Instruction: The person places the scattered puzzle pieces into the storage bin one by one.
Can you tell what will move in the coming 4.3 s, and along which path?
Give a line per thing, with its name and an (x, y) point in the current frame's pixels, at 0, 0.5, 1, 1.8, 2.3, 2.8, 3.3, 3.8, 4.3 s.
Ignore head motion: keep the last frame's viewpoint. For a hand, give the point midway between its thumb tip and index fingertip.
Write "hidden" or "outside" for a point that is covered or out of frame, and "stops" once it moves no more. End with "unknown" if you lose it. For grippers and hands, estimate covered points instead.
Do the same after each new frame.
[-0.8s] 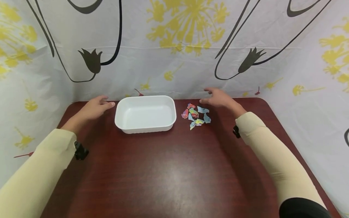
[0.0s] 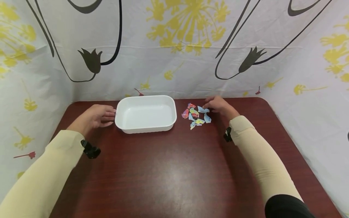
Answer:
light blue puzzle piece: (202, 110) (201, 110) (202, 109) (206, 109) (197, 106) (188, 104) (175, 103) (160, 105) (152, 106)
right hand: (207, 104) (205, 108) (205, 110) (207, 103) (201, 102) (192, 103) (184, 101) (166, 104) (158, 103)

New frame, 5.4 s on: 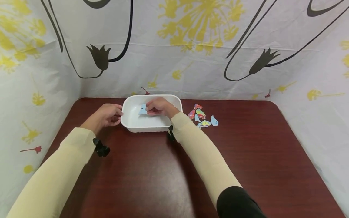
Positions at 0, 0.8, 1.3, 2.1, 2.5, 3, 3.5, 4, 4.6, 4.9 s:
light blue puzzle piece: (143, 110) (135, 112) stops
right hand: (148, 107) (141, 110) (141, 110) (143, 111) (143, 111) (146, 108) (152, 102) (161, 101) (172, 102) (178, 104)

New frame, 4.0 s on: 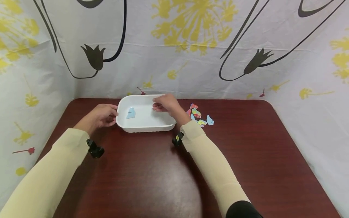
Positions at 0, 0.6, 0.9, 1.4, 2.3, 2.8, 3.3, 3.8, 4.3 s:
right hand: (156, 101) (168, 102) (173, 104) (184, 112) (200, 121) (206, 114) (204, 111) (202, 114) (201, 117)

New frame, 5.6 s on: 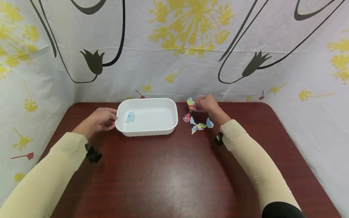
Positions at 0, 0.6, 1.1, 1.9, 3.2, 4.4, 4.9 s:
green, yellow and red puzzle piece: (191, 104) (183, 100) (174, 100) (159, 106) (144, 114) (139, 115) (139, 115)
right hand: (197, 104) (189, 100) (181, 99) (165, 105) (150, 113) stops

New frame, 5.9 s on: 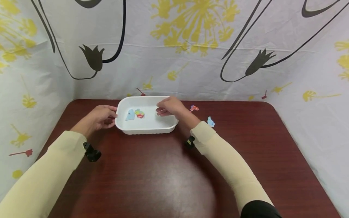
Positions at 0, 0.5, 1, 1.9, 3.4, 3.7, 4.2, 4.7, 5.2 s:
blue and yellow puzzle piece: (198, 127) (198, 127) (198, 127) hidden (198, 127) (197, 128) (196, 131) (196, 126) (195, 117)
right hand: (160, 106) (172, 107) (178, 112) (197, 123) (202, 128) (202, 128) (205, 132) (204, 129) (204, 118)

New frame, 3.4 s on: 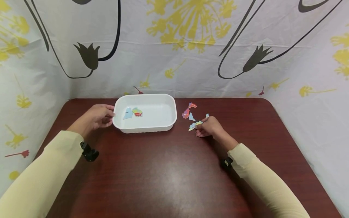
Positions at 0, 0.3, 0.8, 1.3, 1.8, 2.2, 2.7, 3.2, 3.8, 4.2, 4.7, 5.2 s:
blue and yellow puzzle piece: (196, 125) (195, 126) (194, 129) (195, 124) (193, 115) (189, 107) (181, 101) (170, 99) (159, 100) (154, 103) (149, 107) (146, 112)
right hand: (200, 125) (200, 125) (203, 129) (202, 126) (202, 115) (198, 107) (191, 102) (181, 100) (168, 101) (162, 104) (157, 107) (153, 112)

